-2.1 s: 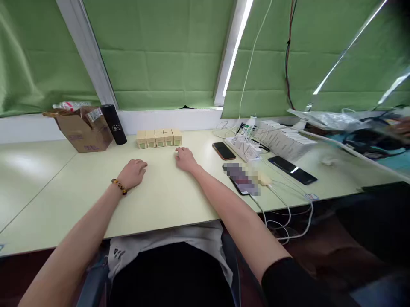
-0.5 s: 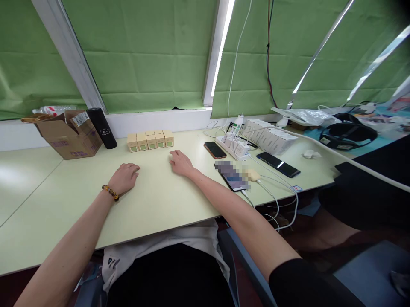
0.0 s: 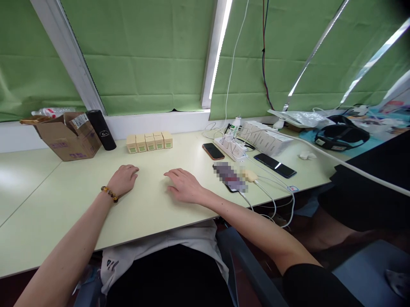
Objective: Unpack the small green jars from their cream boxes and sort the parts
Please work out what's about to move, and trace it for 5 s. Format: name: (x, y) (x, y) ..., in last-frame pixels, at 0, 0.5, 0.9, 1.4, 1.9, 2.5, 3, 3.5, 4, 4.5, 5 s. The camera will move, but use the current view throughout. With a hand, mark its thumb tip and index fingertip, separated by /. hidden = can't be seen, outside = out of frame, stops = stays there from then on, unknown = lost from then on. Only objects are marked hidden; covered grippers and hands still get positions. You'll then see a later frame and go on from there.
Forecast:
small cream box with green label: (168, 141) (168, 141) (168, 141) (167, 142) (164, 156) (154, 172) (156, 172) (156, 171) (155, 168) (157, 165) (158, 166)
left hand: (137, 174)/(139, 172) (137, 174)/(140, 172) (137, 174)/(140, 172) (136, 174)/(140, 172) (137, 174)/(139, 171) (144, 176)/(152, 165) (145, 175)/(148, 169) (154, 181)/(150, 166) (152, 174)/(152, 162) (152, 173)/(155, 161) (153, 174)/(157, 162)
right hand: (170, 187)/(162, 176) (176, 154)/(174, 146) (173, 148)/(172, 130) (171, 149)/(168, 140) (168, 159)/(167, 150) (160, 179)/(159, 164) (167, 169)/(165, 162) (165, 176)/(160, 163) (158, 172)/(160, 160) (159, 170)/(159, 156) (160, 169)/(159, 153)

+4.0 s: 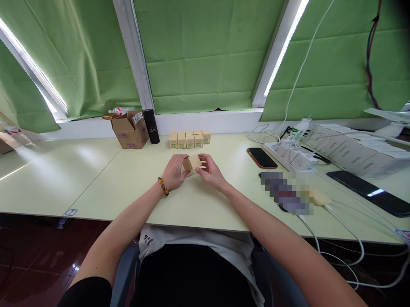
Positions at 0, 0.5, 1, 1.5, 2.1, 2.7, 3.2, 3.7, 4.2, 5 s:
small cream box with green label: (192, 164) (195, 162) (197, 163) (196, 165) (196, 166) (198, 165) (194, 162) (194, 164) (194, 164) (186, 155)
green jar holder: hidden hidden hidden hidden hidden hidden (195, 163) (197, 166) (198, 166) (212, 158)
left hand: (189, 170)/(190, 158) (190, 168)/(194, 157) (191, 169)/(196, 159) (191, 172)/(198, 160) (192, 173)/(198, 158) (189, 173)/(195, 163) (189, 172)/(194, 155) (191, 173)/(197, 156) (190, 173)/(198, 156) (181, 164)/(182, 147)
right hand: (195, 168)/(198, 157) (197, 167)/(199, 153) (198, 166)/(199, 150) (198, 169)/(200, 151) (200, 169)/(201, 153) (213, 157)/(208, 150) (208, 164)/(199, 158) (200, 165)/(200, 166) (199, 164)/(200, 166) (215, 149)/(217, 153)

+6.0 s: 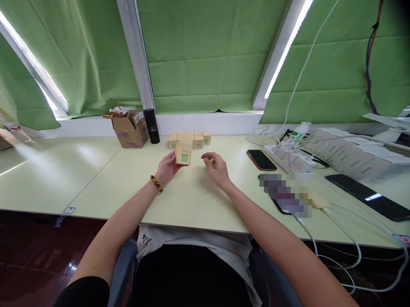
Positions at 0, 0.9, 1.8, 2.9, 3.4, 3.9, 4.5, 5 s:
small cream box with green label: (184, 153) (196, 155) (195, 154) (197, 155) (196, 157) (199, 157) (196, 157) (193, 163)
left hand: (177, 155)/(183, 149) (187, 165)/(189, 152) (192, 167)/(190, 153) (190, 166)/(191, 154) (195, 169)/(191, 155) (192, 167)/(190, 154) (191, 165)/(187, 163) (180, 162)/(182, 164)
right hand: (205, 158)/(203, 157) (200, 159)/(199, 159) (196, 161)/(198, 157) (199, 159)/(199, 158) (199, 159)/(195, 158) (201, 158)/(200, 158) (195, 164)/(198, 160) unknown

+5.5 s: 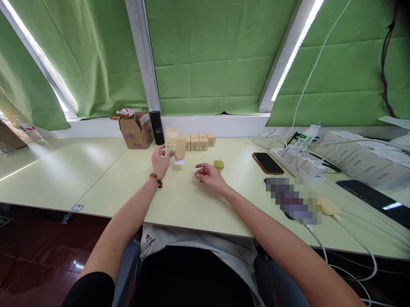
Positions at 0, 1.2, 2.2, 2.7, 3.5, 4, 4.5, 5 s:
small cream box with green label: (175, 146) (168, 158) stops
green jar holder: (218, 164) (218, 164) (200, 168) (199, 169) (202, 163) (200, 160) (199, 163) (198, 165)
clear plastic jar cover: (218, 169) (217, 169) (200, 173) (199, 174) (201, 167) (197, 164) (197, 167) (201, 170)
left hand: (173, 152)/(167, 147) (164, 149)/(163, 143) (193, 175)/(199, 161) (190, 174)/(196, 162) (189, 168)/(192, 162) (195, 164)/(199, 159) (202, 173)/(197, 157) (194, 160)/(197, 159)
right hand: (195, 176)/(196, 169) (220, 161)/(221, 153) (201, 175)/(202, 163) (201, 177)/(201, 167) (201, 169)/(202, 163) (201, 166)/(197, 163) (199, 168)/(197, 162) (203, 165)/(201, 162)

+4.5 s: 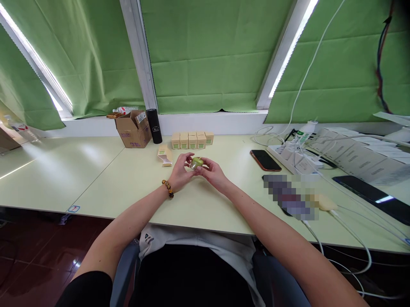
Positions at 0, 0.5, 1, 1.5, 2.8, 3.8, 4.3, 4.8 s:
green jar holder: (197, 161) (196, 164) (195, 167) (182, 156) (184, 160) (185, 158) (195, 161) (195, 163)
clear plastic jar cover: (195, 165) (199, 168) (197, 172) (201, 161) (228, 151) (224, 158) stops
white egg-shaped insert: (195, 165) (199, 168) (197, 172) (187, 156) (188, 160) (189, 159) (200, 161) (201, 164)
left hand: (200, 171)/(195, 155) (192, 158)/(195, 157) (195, 162)/(191, 164) (180, 149)/(177, 154) (182, 154)/(180, 158) (183, 154)/(181, 158) (193, 158)/(189, 161) (197, 168)/(197, 156)
right hand: (197, 167)/(195, 160) (201, 164)/(200, 160) (193, 174)/(192, 166) (200, 168)/(201, 156) (225, 151)/(233, 146) (222, 157)/(226, 146) (191, 168)/(197, 158) (197, 168)/(197, 159)

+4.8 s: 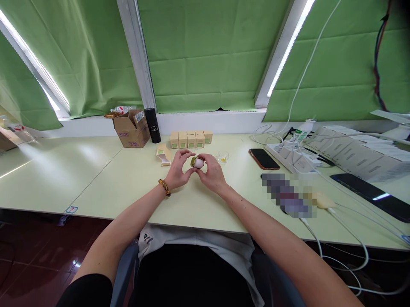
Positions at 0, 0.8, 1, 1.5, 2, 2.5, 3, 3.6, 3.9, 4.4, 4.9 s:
green jar holder: (194, 162) (195, 162) (196, 162) (196, 162) (196, 162) (199, 162) (202, 156) (194, 166) (192, 173) (192, 176) (194, 176)
white egg-shaped insert: (199, 163) (196, 163) (196, 163) (196, 163) (196, 163) (193, 161) (185, 153) (174, 148) (186, 149) (205, 155) (205, 158)
left hand: (196, 168)/(195, 155) (197, 167)/(200, 158) (196, 166)/(200, 157) (196, 167)/(199, 157) (196, 166)/(199, 160) (192, 164)/(195, 157) (186, 156)/(185, 150) (171, 146)/(180, 149) (190, 151)/(186, 146) (207, 159)/(206, 155) (206, 159)/(204, 150)
right hand: (196, 168)/(196, 159) (197, 162)/(193, 158) (198, 162)/(193, 157) (199, 162)/(193, 157) (200, 163)/(192, 158) (196, 167)/(193, 156) (201, 160)/(201, 153) (194, 169)/(194, 166) (192, 176)/(191, 171) (194, 180)/(191, 175) (196, 179)/(193, 175)

